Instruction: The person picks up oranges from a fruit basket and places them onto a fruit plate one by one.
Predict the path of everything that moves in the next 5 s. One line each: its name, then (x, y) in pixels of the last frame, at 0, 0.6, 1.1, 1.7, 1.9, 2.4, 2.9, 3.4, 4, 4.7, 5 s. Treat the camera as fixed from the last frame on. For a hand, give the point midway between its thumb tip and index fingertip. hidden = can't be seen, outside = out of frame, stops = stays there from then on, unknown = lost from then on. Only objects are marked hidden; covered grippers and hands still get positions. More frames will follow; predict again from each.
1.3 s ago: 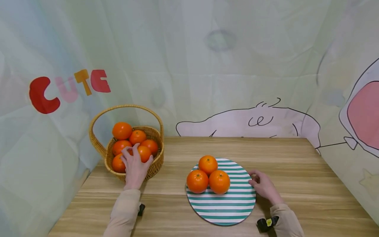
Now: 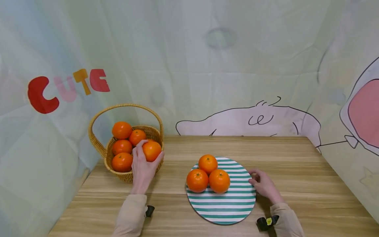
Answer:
large orange: (151, 151) (166, 159) (178, 163) (186, 168) (191, 172) (199, 181) (205, 192) (208, 200) (210, 204) (210, 202) (209, 201)
left hand: (150, 146) (164, 153) (175, 160) (184, 165) (188, 169) (197, 179) (201, 190) (204, 197) (206, 203) (206, 200) (205, 199)

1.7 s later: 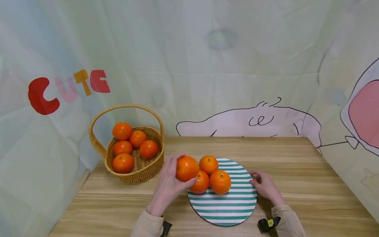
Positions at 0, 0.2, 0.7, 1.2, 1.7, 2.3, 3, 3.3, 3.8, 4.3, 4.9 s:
large orange: (187, 169) (191, 173) (200, 182) (206, 193) (209, 201) (211, 205) (211, 203) stops
left hand: (185, 166) (189, 170) (198, 180) (202, 191) (205, 198) (207, 204) (207, 201) stops

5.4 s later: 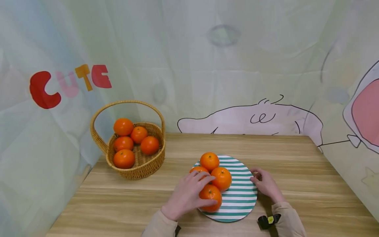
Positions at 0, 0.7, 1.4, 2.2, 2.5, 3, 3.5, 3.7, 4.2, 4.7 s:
left hand: (208, 187) (156, 140) (147, 140) (148, 141) (148, 142) (146, 144) (147, 144) (147, 145) (148, 143) (148, 139)

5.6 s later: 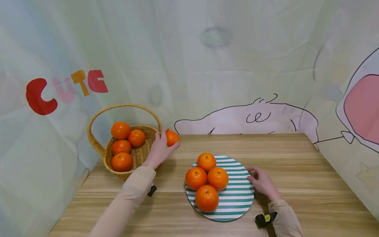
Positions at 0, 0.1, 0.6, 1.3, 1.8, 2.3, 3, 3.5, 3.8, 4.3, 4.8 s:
small orange: (171, 139) (176, 139) (193, 137) (213, 141) (222, 148) (226, 154) (228, 159) (228, 162) stops
left hand: (167, 134) (171, 135) (189, 136) (208, 140) (218, 147) (222, 153) (224, 159) stops

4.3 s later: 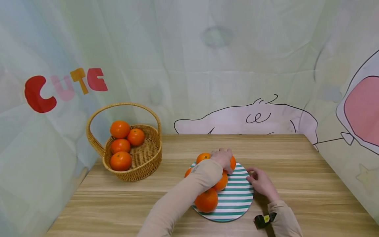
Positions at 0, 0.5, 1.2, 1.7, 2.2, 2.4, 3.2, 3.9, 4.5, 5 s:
large orange: (121, 161) (121, 161) (121, 161) (121, 161) (121, 161) (121, 161) (122, 161) (126, 160) (130, 159) (131, 157)
left hand: (223, 162) (223, 161) (202, 141) (147, 141) (126, 148) (125, 150) (125, 153) (126, 156) (130, 156) (131, 154)

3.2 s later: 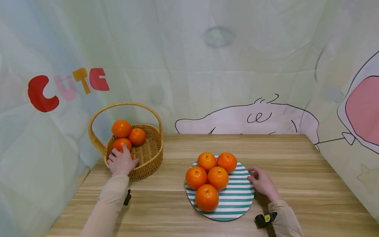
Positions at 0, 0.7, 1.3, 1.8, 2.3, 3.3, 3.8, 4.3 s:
large orange: (123, 160) (128, 159) (132, 158) (132, 157) (131, 151) (168, 150) (188, 160) (203, 165)
left hand: (126, 152) (127, 155) (131, 156) (132, 153) (131, 146) (166, 146) (185, 157) (199, 162)

